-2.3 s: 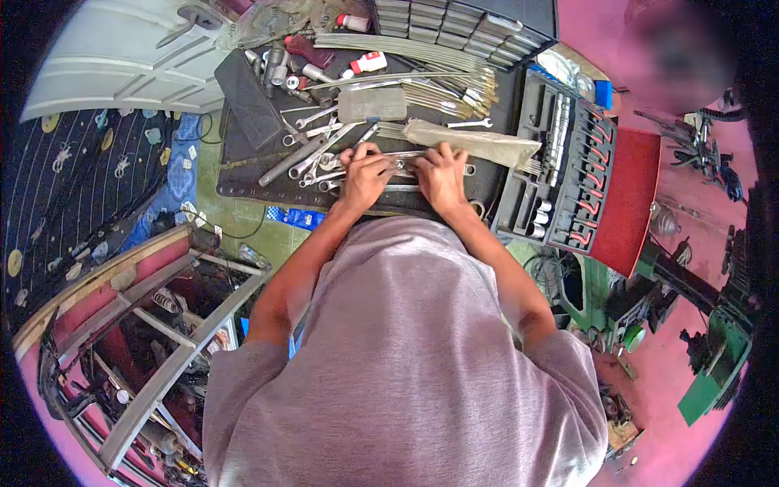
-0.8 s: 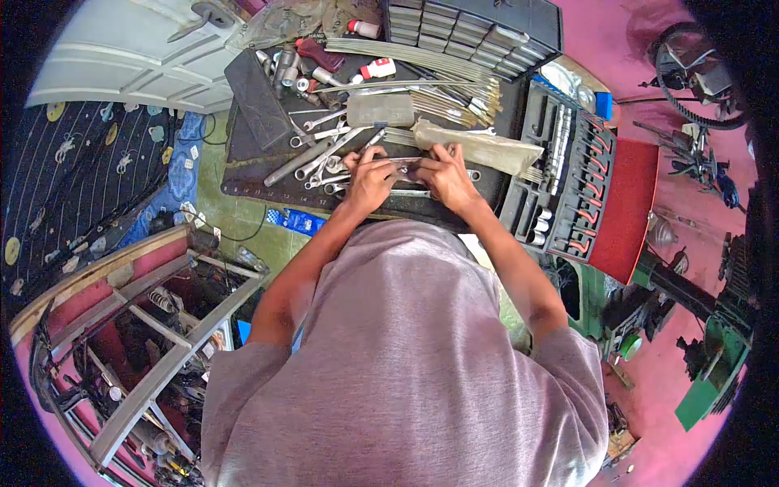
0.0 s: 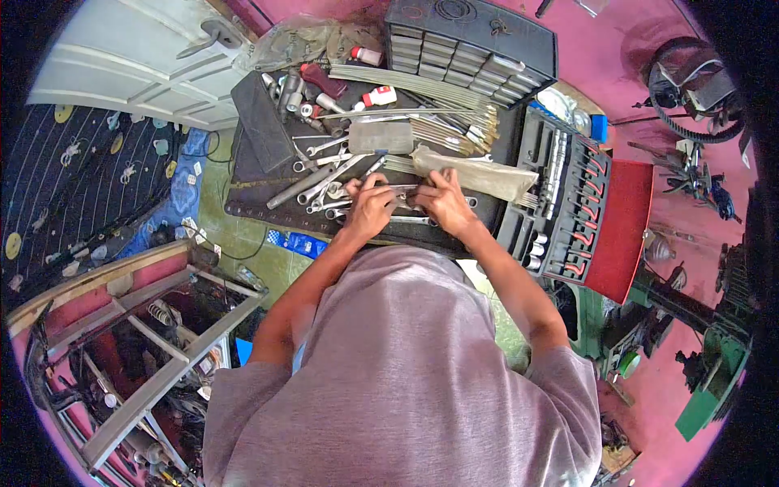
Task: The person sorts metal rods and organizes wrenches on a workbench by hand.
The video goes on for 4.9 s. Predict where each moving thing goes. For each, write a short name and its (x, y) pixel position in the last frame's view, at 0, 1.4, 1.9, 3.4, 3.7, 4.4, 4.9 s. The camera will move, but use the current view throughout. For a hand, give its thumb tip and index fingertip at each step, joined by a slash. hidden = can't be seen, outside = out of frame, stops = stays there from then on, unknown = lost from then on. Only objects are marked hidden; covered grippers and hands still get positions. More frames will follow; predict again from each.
brown scrap of sandpaper: (414, 197) (414, 200) (413, 200) (409, 197) (409, 198) (406, 196) (445, 203)
right hand: (421, 206)/(412, 203) (427, 206)/(420, 202) (424, 205)/(415, 199) (416, 200)/(411, 198) (420, 200)/(414, 197) (414, 198)/(408, 193) (452, 212)/(442, 204)

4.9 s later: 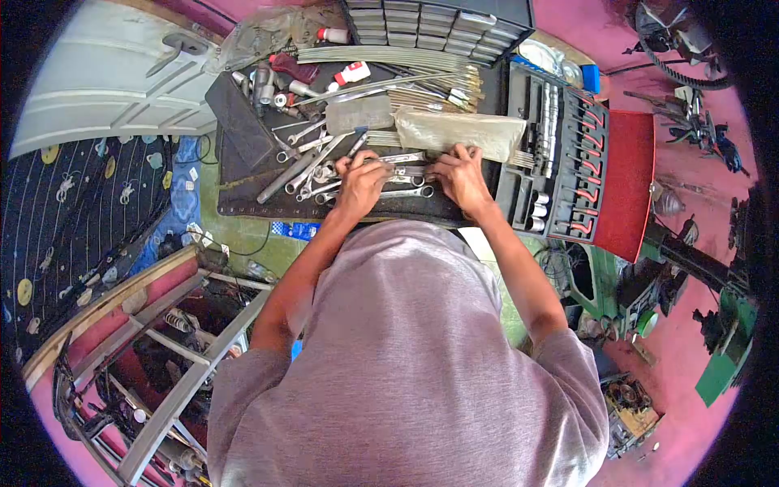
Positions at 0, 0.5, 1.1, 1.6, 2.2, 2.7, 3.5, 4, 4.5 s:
large combination wrench: (426, 172) (428, 173) (430, 173) (431, 174) (456, 176) (466, 173) (408, 136) hidden hidden
brown scrap of sandpaper: (432, 173) (402, 170) (462, 175) hidden hidden hidden (476, 195) stops
left hand: (386, 178)/(391, 173) (384, 179)/(388, 175) (388, 176)/(391, 173) (387, 176)/(389, 172) (458, 186)/(460, 179) (459, 189)/(465, 172) (407, 121)/(396, 118) unknown
right hand: (443, 180)/(432, 174) (410, 172)/(401, 168) (470, 182)/(459, 171) (464, 181)/(454, 172) (478, 190)/(474, 179) (478, 188)/(477, 176) (425, 116)/(420, 103) unknown

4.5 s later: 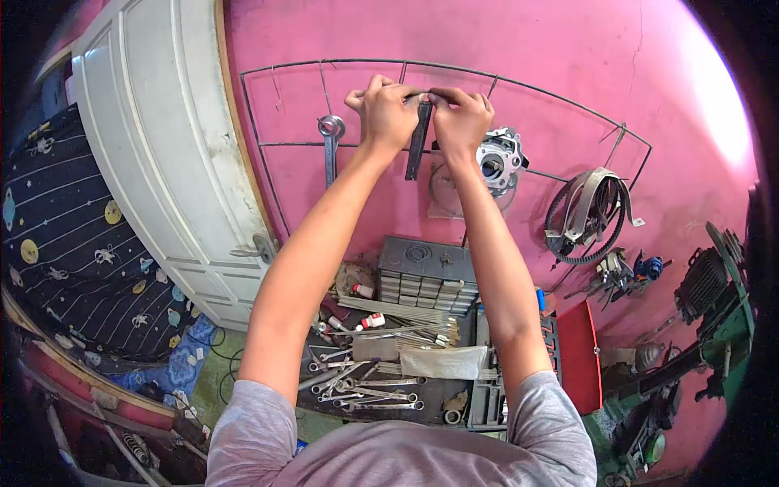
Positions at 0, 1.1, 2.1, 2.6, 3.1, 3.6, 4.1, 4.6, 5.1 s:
large combination wrench: (417, 139) (399, 137) (388, 134) (388, 139) (389, 139) (390, 148) (399, 145) hidden hidden
left hand: (427, 98)/(421, 91) (406, 99)/(402, 94) (393, 97)/(391, 93) (391, 99)/(389, 96) (391, 107)/(389, 101) (398, 112)/(393, 105) (395, 110)/(394, 104) (410, 200)/(412, 193) (406, 343)/(406, 337)
right hand: (436, 95)/(434, 92) (419, 97)/(415, 94) (406, 100)/(402, 95) (405, 103)/(402, 98) (400, 105)/(402, 100) (406, 106)/(400, 100) (404, 104)/(404, 98) (424, 199)/(421, 193) (415, 338)/(412, 333)

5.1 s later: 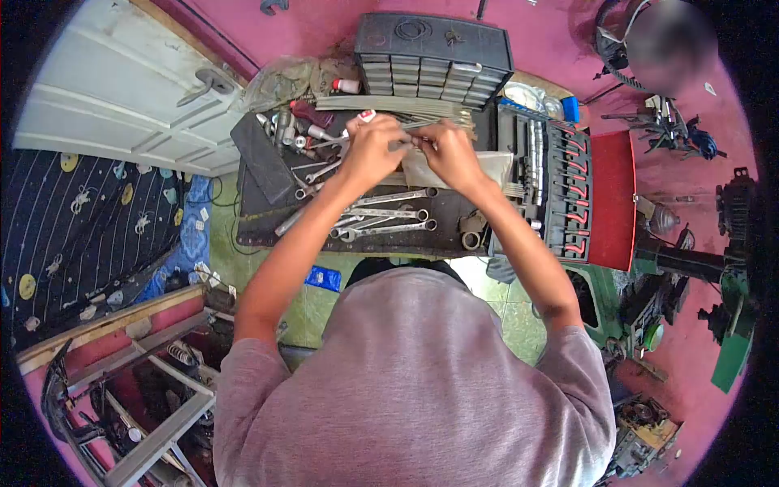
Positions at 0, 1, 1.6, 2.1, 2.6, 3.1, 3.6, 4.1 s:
shiny combination wrench: (397, 196) (397, 196) (383, 197) (380, 203) (372, 198) (381, 202) stops
left hand: (406, 149)/(405, 141) (350, 218)/(349, 210) (343, 215)/(344, 204) (338, 215)/(341, 204) (324, 202)/(328, 193) (343, 223)/(344, 210) (339, 232)/(343, 227) (355, 222)/(357, 219)
right hand: (418, 142)/(413, 136) (432, 217)/(423, 202) (437, 201)/(427, 190) (435, 210)/(427, 194) (427, 220)/(419, 200) (443, 232)/(437, 215) (435, 238)/(431, 222) (480, 230)/(480, 209)

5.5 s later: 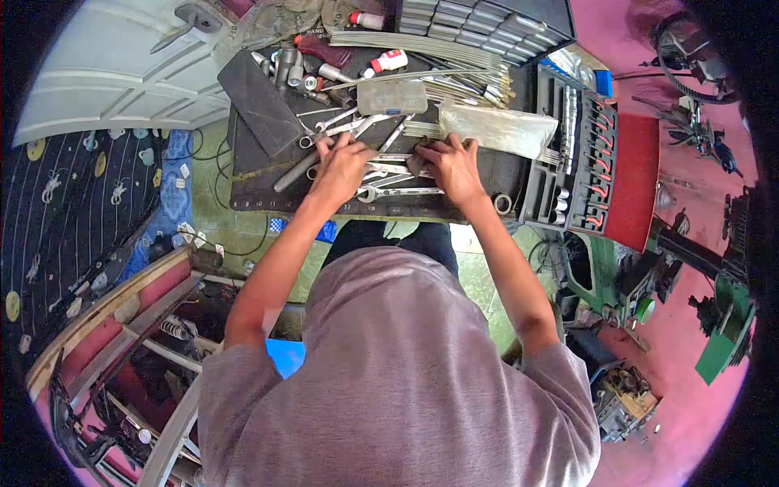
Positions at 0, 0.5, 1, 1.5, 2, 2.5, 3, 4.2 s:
shiny combination wrench: (397, 158) (422, 157) (462, 160) (457, 159) (467, 161) stops
brown scrap of sandpaper: (420, 159) (447, 163) (495, 160) (476, 163) (443, 162) (436, 155) (430, 156) (428, 160)
left hand: (366, 166)/(372, 155) (395, 166)/(396, 163) (429, 168)/(434, 163) (414, 169)/(414, 163) (413, 168)/(413, 163) (409, 163)/(411, 161) (408, 163)/(411, 157) (421, 169)/(418, 158)
right hand: (433, 166)/(421, 149) (459, 173)/(447, 151) (506, 170)/(499, 154) (484, 168)/(476, 151) (457, 171)/(448, 158) (452, 169)/(435, 159) (440, 170)/(433, 162) (441, 168)/(435, 148)

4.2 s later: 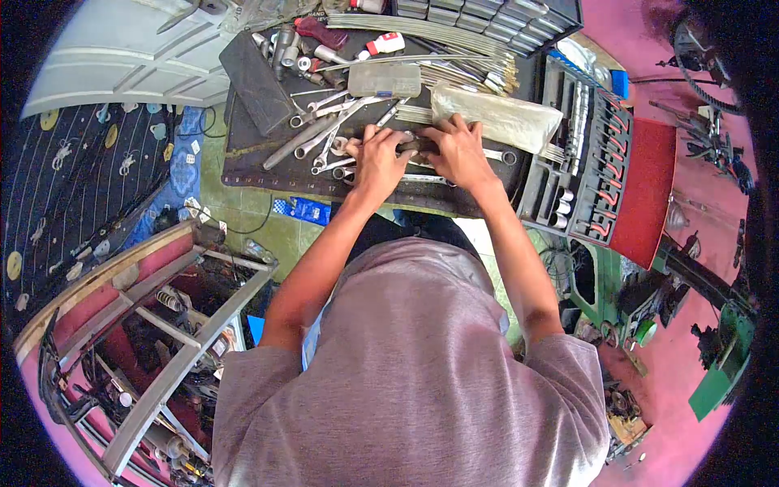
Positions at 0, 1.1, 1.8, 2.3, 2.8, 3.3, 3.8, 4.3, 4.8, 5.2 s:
brown scrap of sandpaper: (419, 146) (444, 137) (446, 135) (449, 144) (447, 147) (447, 152) (450, 147) (436, 144) (424, 141) (427, 145)
left hand: (410, 154)/(408, 143) (436, 150)/(438, 132) (452, 135)/(439, 101) (452, 139)/(436, 116) (440, 136)/(440, 123) (441, 145)/(436, 135) (439, 152)/(441, 140) (399, 151)/(401, 143) (393, 149)/(402, 143) (393, 148)/(399, 146)
right hand: (431, 154)/(427, 133) (457, 137)/(460, 128) (464, 133)/(461, 119) (465, 134)/(468, 121) (463, 141)/(465, 128) (466, 153)/(466, 142) (457, 157)/(455, 141) (439, 163)/(438, 153) (433, 154)/(423, 141) (436, 158)/(426, 147)

